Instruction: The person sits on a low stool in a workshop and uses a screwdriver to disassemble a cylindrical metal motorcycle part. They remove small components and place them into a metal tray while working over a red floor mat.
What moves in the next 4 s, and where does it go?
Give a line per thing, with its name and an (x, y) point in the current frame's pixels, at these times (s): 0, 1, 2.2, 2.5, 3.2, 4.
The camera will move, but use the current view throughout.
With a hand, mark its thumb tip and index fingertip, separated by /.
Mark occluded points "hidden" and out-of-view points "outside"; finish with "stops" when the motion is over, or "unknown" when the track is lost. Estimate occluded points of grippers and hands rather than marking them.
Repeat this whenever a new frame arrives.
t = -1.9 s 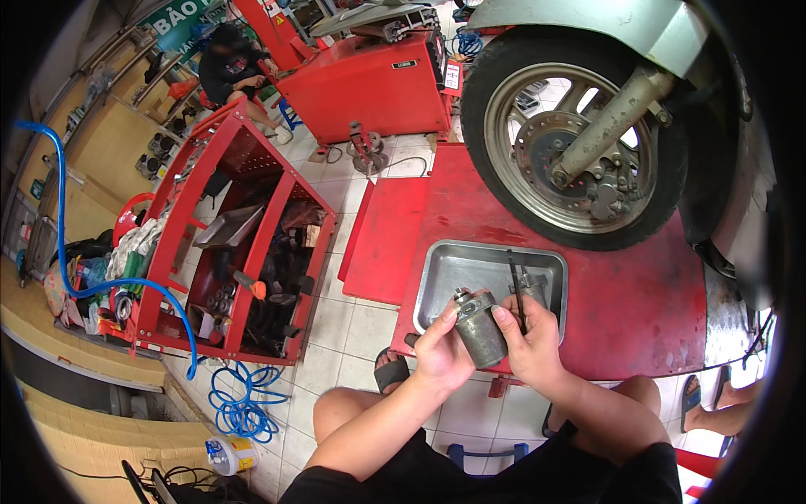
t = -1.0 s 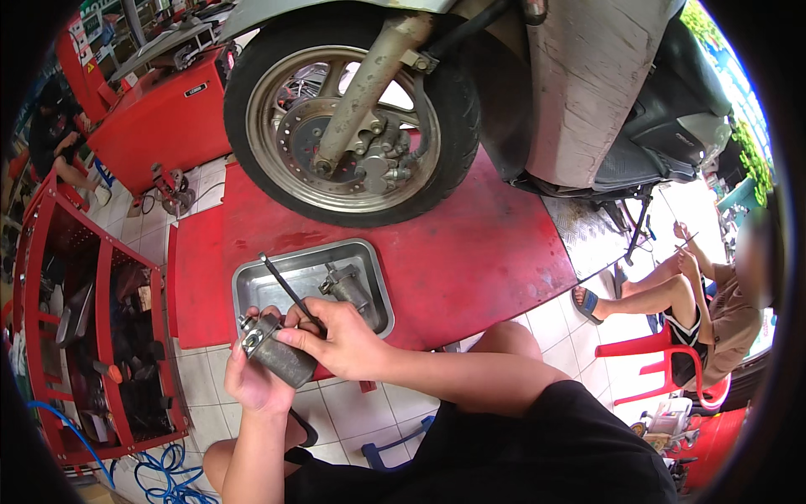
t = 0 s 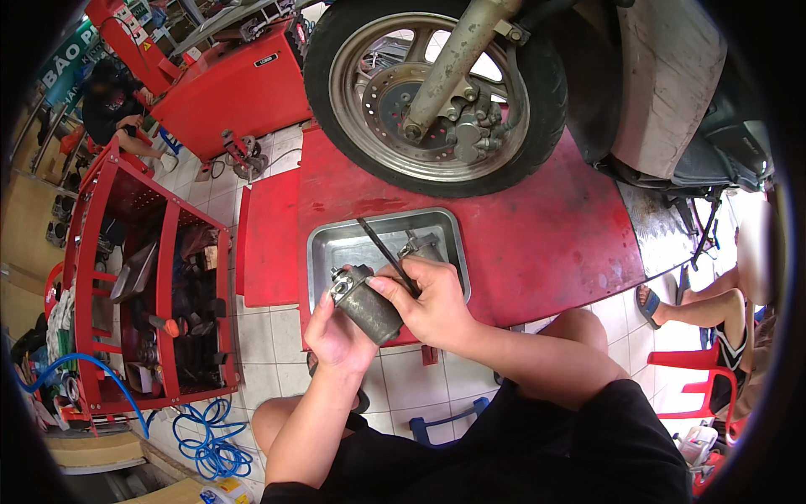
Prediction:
cylindrical metal starter motor: (366, 306) (387, 320) (363, 333) (364, 333) stops
thin black screwdriver: (389, 258) (395, 256) (403, 299) (399, 298) (397, 302) (416, 240)
left hand: (326, 293)/(351, 267) (342, 289)/(374, 282) (354, 300)/(398, 310) (359, 299)/(396, 314) (362, 301)/(403, 318) (359, 297)/(406, 326)
right hand: (377, 281)/(386, 281) (381, 288)/(395, 292) (408, 331)/(407, 314) (408, 332)/(408, 317) (412, 336)/(412, 320) (420, 256)/(400, 265)

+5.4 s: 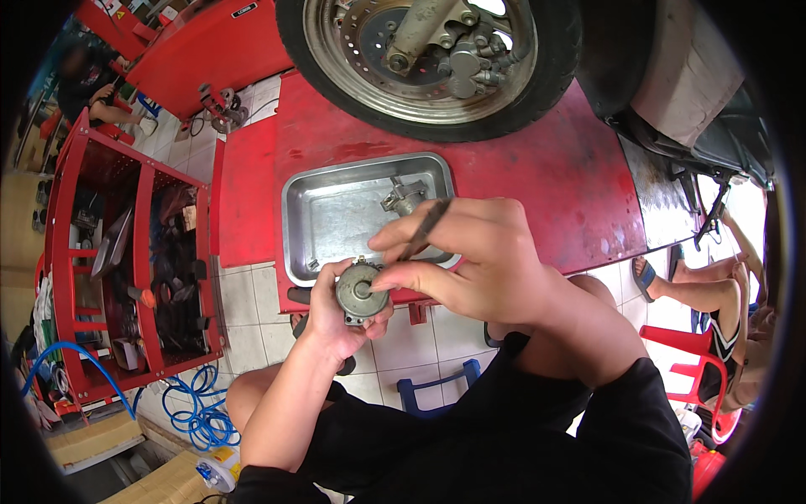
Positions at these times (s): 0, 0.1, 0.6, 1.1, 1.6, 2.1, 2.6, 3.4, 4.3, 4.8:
cylindrical metal starter motor: (361, 291) (362, 290) (359, 290) (363, 291) (361, 289) (361, 293) (361, 294) (360, 292) (356, 293) (201, 235)
thin black screwdriver: (421, 234) (415, 220) (408, 240) (407, 261) (423, 262) (418, 275) (416, 268) (405, 232) (470, 221) (360, 249)
left hand: (344, 258)/(384, 282) (341, 258)/(386, 278) (343, 259)/(380, 280) (347, 258)/(383, 282) (345, 257)/(380, 282) (346, 259)/(383, 284) (347, 257)/(381, 285) (347, 256)/(386, 286) (331, 252)/(374, 271) (187, 230)/(225, 206)
right hand: (407, 261)/(377, 222) (393, 258)/(371, 228) (399, 275)/(386, 243) (396, 281)/(376, 242) (400, 283)/(372, 263) (401, 318)/(387, 282) (405, 300)/(387, 264) (405, 273)/(394, 263) (423, 252)/(409, 234) (360, 263)/(360, 254)

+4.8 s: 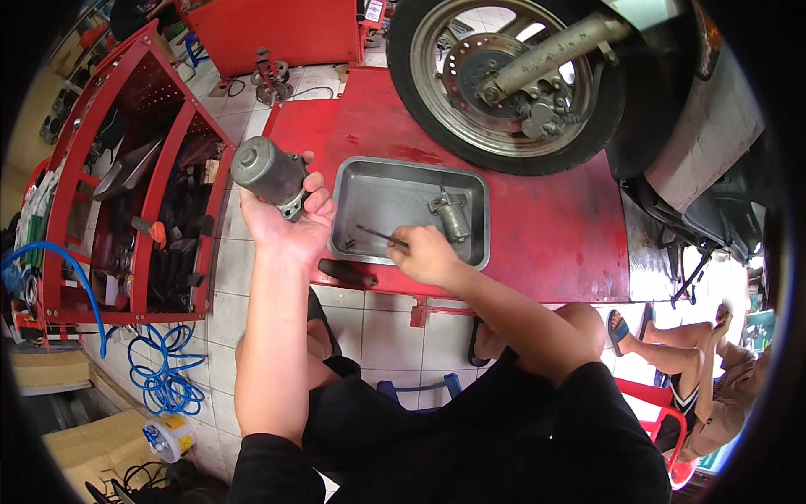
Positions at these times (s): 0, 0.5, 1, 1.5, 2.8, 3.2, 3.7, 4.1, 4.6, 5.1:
cylindrical metal starter motor: (270, 175) (269, 174) (323, 185) (351, 202) (398, 229) (406, 236) (393, 230) stops
thin black screwdriver: (395, 241) (380, 229) (425, 220) (459, 225) (443, 260) (437, 264) (447, 269) stops
small metal screw: (349, 243) hidden hidden hidden hidden hidden hidden hidden (416, 250) (417, 251)
left hand: (254, 166)/(307, 156) (246, 179)/(293, 158) (292, 178)/(340, 167) (330, 190)/(378, 189) (361, 205)/(400, 203) (364, 208)/(401, 207) stops
right hand: (393, 252)/(393, 245) (355, 242)/(359, 232) (406, 222)/(407, 224) (442, 214)/(428, 214) (407, 263)/(425, 251) stops

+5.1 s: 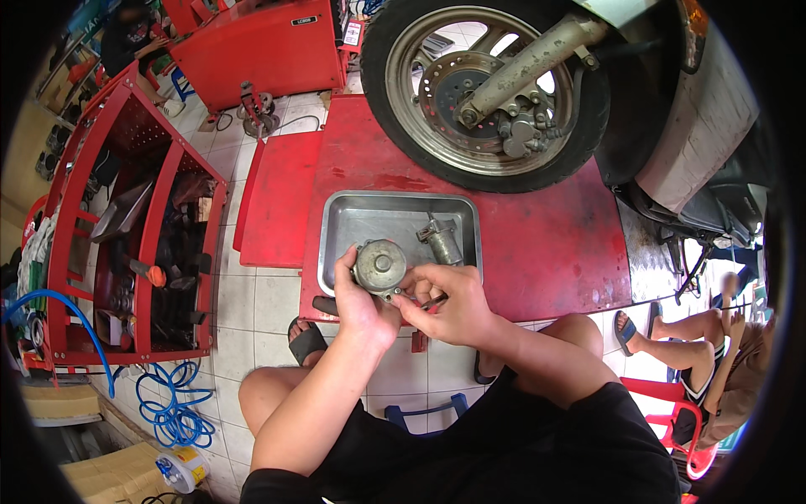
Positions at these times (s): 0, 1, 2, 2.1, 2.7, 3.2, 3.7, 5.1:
cylindrical metal starter motor: (380, 266) (375, 265) (406, 288) (407, 288) (410, 289) (409, 288) (401, 284) (396, 281)
thin black screwdriver: (432, 302) (447, 265) (498, 297) (497, 298) (485, 315) (479, 290) (484, 303) (481, 277)
left hand: (346, 251)/(386, 242) (346, 248)/(386, 244) (372, 263)/(409, 274) (372, 264)/(408, 273) (379, 268)/(405, 269) (381, 267)/(406, 270) (372, 265)/(401, 268) (367, 262)/(397, 265)
right hand: (398, 303)/(407, 287) (430, 271)/(416, 255) (472, 307)/(460, 308) (469, 308)/(461, 309) (459, 320)/(450, 302) (450, 312)/(451, 275) (464, 312)/(458, 284) (457, 293)/(453, 261)

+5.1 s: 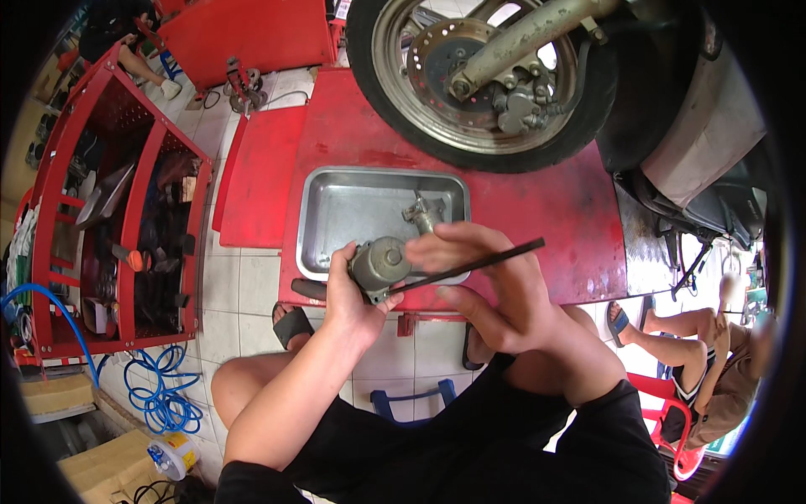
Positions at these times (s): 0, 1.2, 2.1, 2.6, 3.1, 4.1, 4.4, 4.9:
cylindrical metal starter motor: (379, 266) (372, 270) (376, 273) (375, 274) (286, 223) (290, 235) (382, 296) (419, 327)
thin black screwdriver: (469, 267) (458, 275) (455, 294) (457, 292) (437, 258) (410, 213) (446, 225) (448, 272)
small metal screw: (322, 261) hidden hidden hidden hidden (378, 233) (396, 243) hidden
left hand: (348, 245)/(380, 248) (343, 249)/(373, 251) (346, 249)/(373, 254) (345, 247)/(373, 253) (264, 209)/(302, 206) (228, 207)/(303, 212) (322, 227)/(400, 260) (381, 246)/(428, 282)
right hand: (441, 284)/(436, 249) (421, 294)/(421, 271) (420, 310)/(412, 297) (410, 309)/(412, 299) (431, 238)/(430, 234) (385, 236)/(390, 227) (408, 248)/(405, 244) (423, 299)/(416, 287)

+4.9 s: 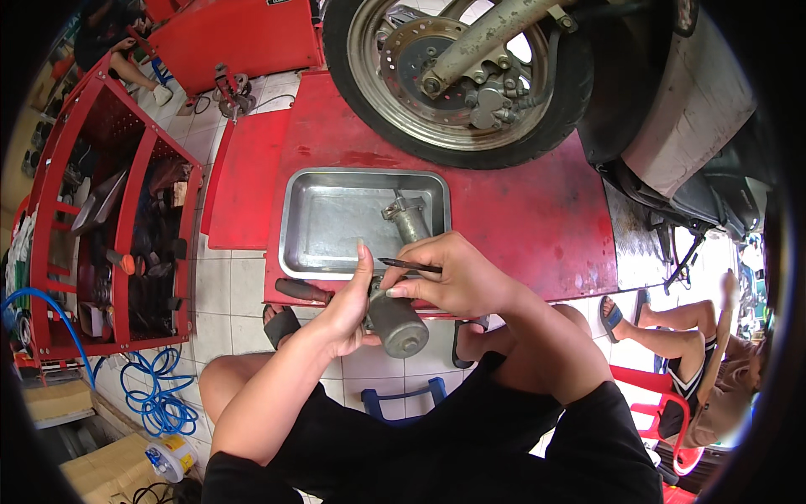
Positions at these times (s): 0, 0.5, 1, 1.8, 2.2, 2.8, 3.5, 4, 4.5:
cylindrical metal starter motor: (397, 323) (398, 314) (388, 295) (386, 284) (390, 279) (382, 283) (370, 280) stops
thin black screwdriver: (422, 267) (409, 272) (400, 265) (403, 268) (403, 266) (403, 269) (394, 265) (396, 267) (402, 268)
left hand: (358, 243)/(408, 278) (360, 247)/(403, 277) (344, 242)/(388, 272) (341, 240)/(384, 263) (345, 240)/(386, 263) (340, 239)/(382, 258) (325, 232)/(372, 252) stops
right hand: (397, 294)/(390, 283) (393, 290)/(387, 281) (383, 286)/(390, 275) (375, 283)/(385, 267) (376, 286)/(387, 269) (374, 285)/(382, 269) (367, 284)/(375, 267) stops

